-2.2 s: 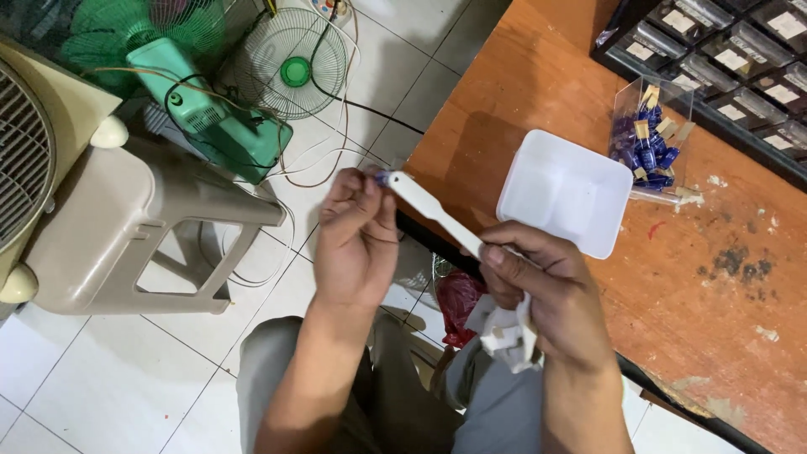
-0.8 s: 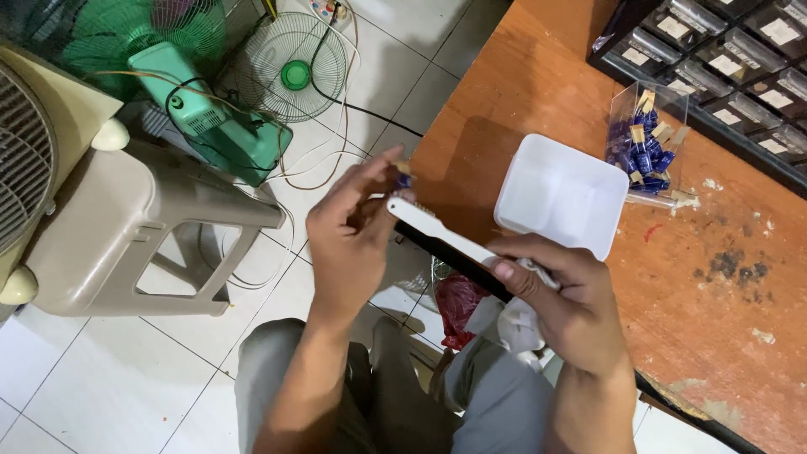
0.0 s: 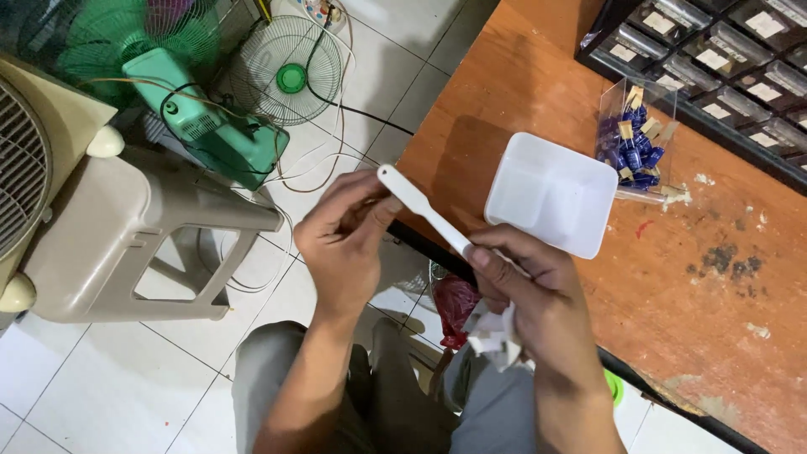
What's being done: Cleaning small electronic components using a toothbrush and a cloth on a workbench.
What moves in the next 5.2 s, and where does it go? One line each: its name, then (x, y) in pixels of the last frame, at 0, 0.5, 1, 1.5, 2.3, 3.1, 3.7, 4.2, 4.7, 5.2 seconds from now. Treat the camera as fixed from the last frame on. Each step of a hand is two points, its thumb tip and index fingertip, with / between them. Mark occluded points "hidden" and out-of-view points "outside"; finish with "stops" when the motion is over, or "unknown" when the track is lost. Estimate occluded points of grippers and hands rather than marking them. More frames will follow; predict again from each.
white toothbrush: (444, 227) (756, 188) (720, 213) stops
off-white cloth: (496, 335) (630, 344) (609, 301) (615, 317) (587, 370) (570, 336) (542, 312) (561, 284) (555, 288) (558, 303)
blue capacitor with taped leads: (407, 186) (416, 190) (594, 312) (568, 300) (543, 363) (563, 311) (570, 315) (563, 290) (558, 296) (554, 302)
left hand: (398, 198)/(388, 180) (417, 198)/(420, 180) (604, 330)/(611, 304) (566, 316)/(572, 286) (537, 368)/(554, 345) (569, 324)/(553, 291) (575, 322)/(574, 296) (537, 306)/(570, 284) (511, 308)/(548, 291) (538, 307)/(555, 294)
right hand: (480, 255)/(465, 254) (771, 236)/(768, 220) (614, 256)/(647, 255) (609, 317)/(621, 276) (618, 355)/(645, 355) (602, 326)/(605, 275) (538, 278)/(543, 278) (575, 271)/(579, 257) (558, 276)/(551, 280) (555, 293)/(559, 293)

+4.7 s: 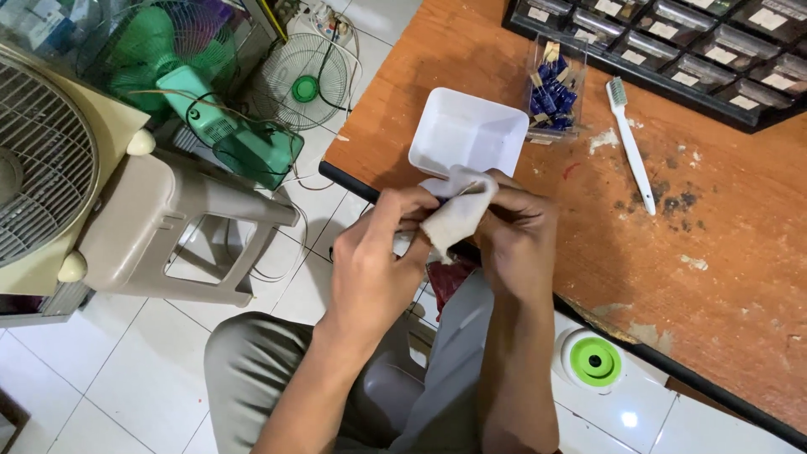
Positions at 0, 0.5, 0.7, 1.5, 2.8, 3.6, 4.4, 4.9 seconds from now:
off-white cloth: (459, 209) (469, 226) (483, 222) (604, 228) (574, 247) (569, 255) stops
blue capacitor with taped leads: (450, 209) (454, 218) (459, 219) (446, 131) hidden hidden hidden hidden
clear drawer of blue capacitors: (554, 88) (554, 88) (554, 88) (554, 88) (610, 57) (743, 13) (730, 5) hidden
left hand: (423, 229)/(435, 201) (442, 224)/(453, 210) (450, 221)/(459, 205) (446, 143)/(449, 114) (607, 125)/(578, 26) (750, 42)/outside (740, 36)/outside outside
right hand: (460, 198)/(455, 203) (464, 216)/(471, 219) (473, 209)/(477, 214) (674, 205)/(636, 209) (643, 194)/(632, 186) (618, 216)/(598, 198) (616, 219)/(609, 228) (629, 199)/(612, 223)

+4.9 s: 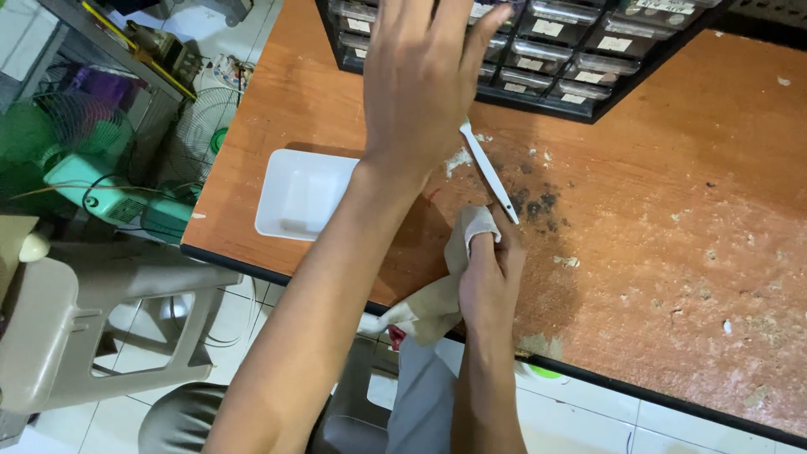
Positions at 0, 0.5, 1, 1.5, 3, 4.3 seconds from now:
clear drawer of blue capacitors: hidden hidden hidden hidden (497, 6) outside
left hand: (506, 12)/outside outside/(455, 29) outside/(469, 7) outside/(455, 6) (448, 8)/(451, 21) outside
right hand: (485, 217)/(473, 246) (483, 223)/(472, 245) (481, 218)/(465, 240) (480, 213)/(473, 247) (478, 218)/(469, 248) (472, 236)/(464, 247)

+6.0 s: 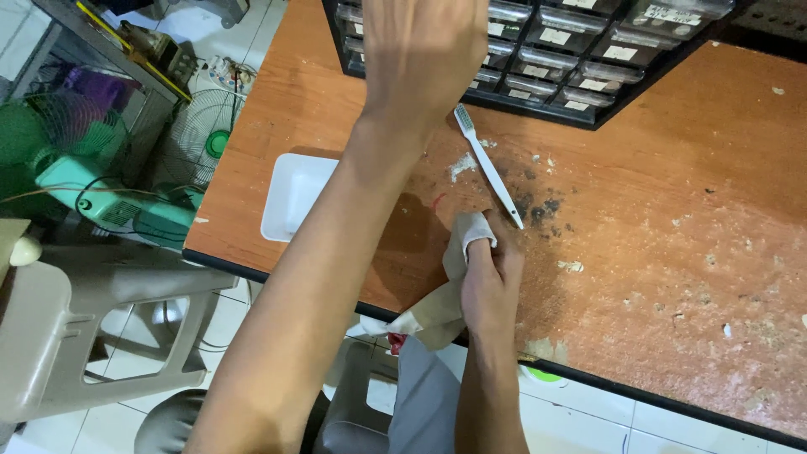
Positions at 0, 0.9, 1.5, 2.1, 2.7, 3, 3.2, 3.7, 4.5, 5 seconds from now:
off-white cloth: (446, 290) (484, 161) (461, 165) (468, 176) (467, 174) (466, 172) (465, 166) (473, 166) (475, 164) (500, 148)
clear plastic drawer: hidden hidden (599, 111) (601, 97) (538, 81) (532, 103) (531, 117) (535, 119) (524, 115) (386, 175)
left hand: outside/(454, 22) (455, 182)/(453, 186) (435, 180)/(424, 159) (440, 184)/(438, 163) (439, 186)/(440, 169) (435, 185)/(440, 157) (444, 173)/(457, 165) (450, 172)/(456, 176) (459, 177)/(467, 176) (490, 216)/(490, 225)
right hand: (480, 224)/(475, 253) (616, 117)/(593, 110) (600, 151)/(587, 153) (602, 129)/(585, 131) (549, 100)/(530, 111) (535, 141)/(527, 157) (533, 165)/(532, 178) (549, 145)/(556, 155) (583, 166)/(587, 169) (451, 209)/(456, 196)

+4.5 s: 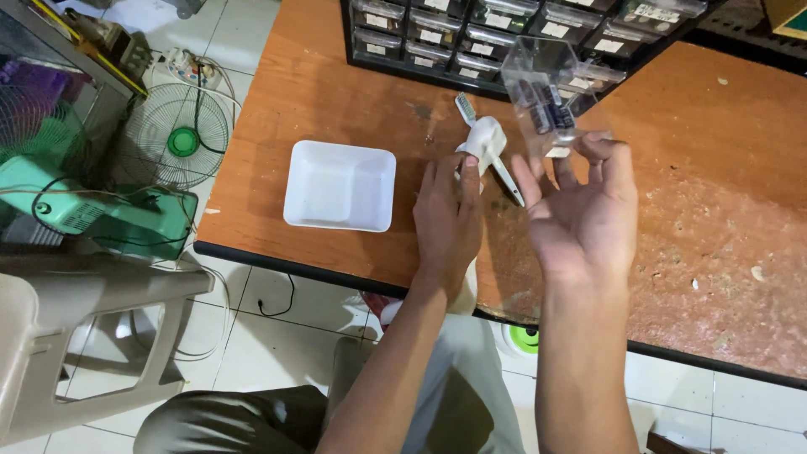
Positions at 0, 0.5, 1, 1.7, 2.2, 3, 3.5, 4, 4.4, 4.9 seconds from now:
white toothbrush: (497, 161) (497, 161) (497, 161) (497, 161) (497, 161) (497, 161) (497, 161) (497, 161) (497, 161) (486, 130)
off-white cloth: (482, 149) (482, 138) (451, 151) (435, 181) (352, 254) (393, 264) (370, 305) outside (495, 350) (509, 357)
clear plastic drawer: (545, 98) (410, 158) (355, 173) (470, 117) (415, 115) stops
black capacitor: hidden hidden hidden (332, 210) (332, 210) (330, 194) (328, 183) (336, 205) (331, 201) (326, 222)
left hand: (469, 160)/(471, 161) (490, 199)/(490, 207) (409, 215)/(406, 182) (483, 189)/(481, 183) (414, 212)/(412, 185) (323, 175)/(310, 170) (305, 163)/(309, 162) (316, 189)/(320, 188) (307, 187)/(314, 189) (294, 219)/(313, 209)
right hand: (591, 144)/(589, 148) (467, 189)/(472, 177) (408, 206)/(410, 190) (519, 133)/(523, 136) (440, 217)/(441, 191) (453, 172)/(450, 197) (443, 170)/(446, 190) (573, 107)/(566, 125) (523, 162)/(535, 133) (493, 151)/(498, 139)

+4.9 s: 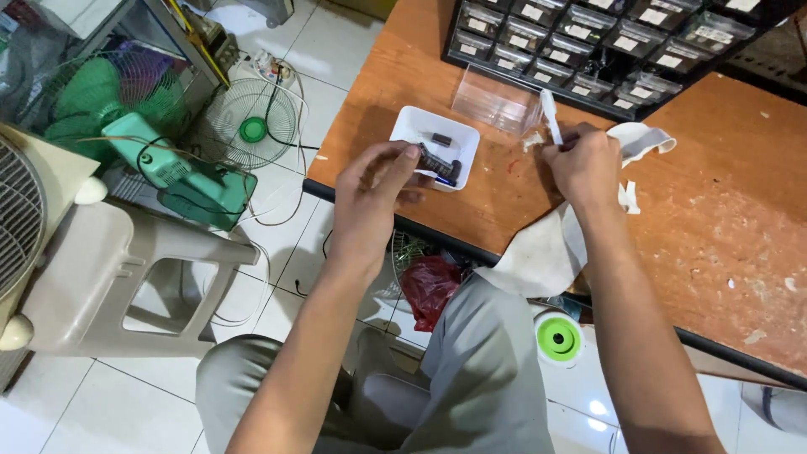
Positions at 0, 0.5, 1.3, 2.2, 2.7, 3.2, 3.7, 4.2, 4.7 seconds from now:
white toothbrush: (554, 126) (647, 72) (343, 308) (370, 281) (352, 239) (359, 301) (394, 310) (401, 285) (357, 325)
black capacitor: (432, 163) (377, 173) (309, 267) (310, 268) (292, 252) (332, 249) (313, 238) (326, 239) (301, 259)
left hand: (414, 152)/(422, 153) (356, 180)/(368, 168) (280, 266)/(300, 255) (246, 273)/(263, 258) (247, 259)/(279, 229) (288, 262)/(325, 238) (272, 249)/(304, 223) (280, 253)/(305, 229) (253, 276)/(287, 248)
right hand: (552, 152)/(558, 142) (619, 95)/(629, 91) (348, 318)/(340, 305) (286, 306)/(299, 274) (373, 287)/(345, 265) (404, 332)/(375, 276) (431, 335)/(402, 296) (425, 317)/(398, 269) (396, 343)/(362, 307)

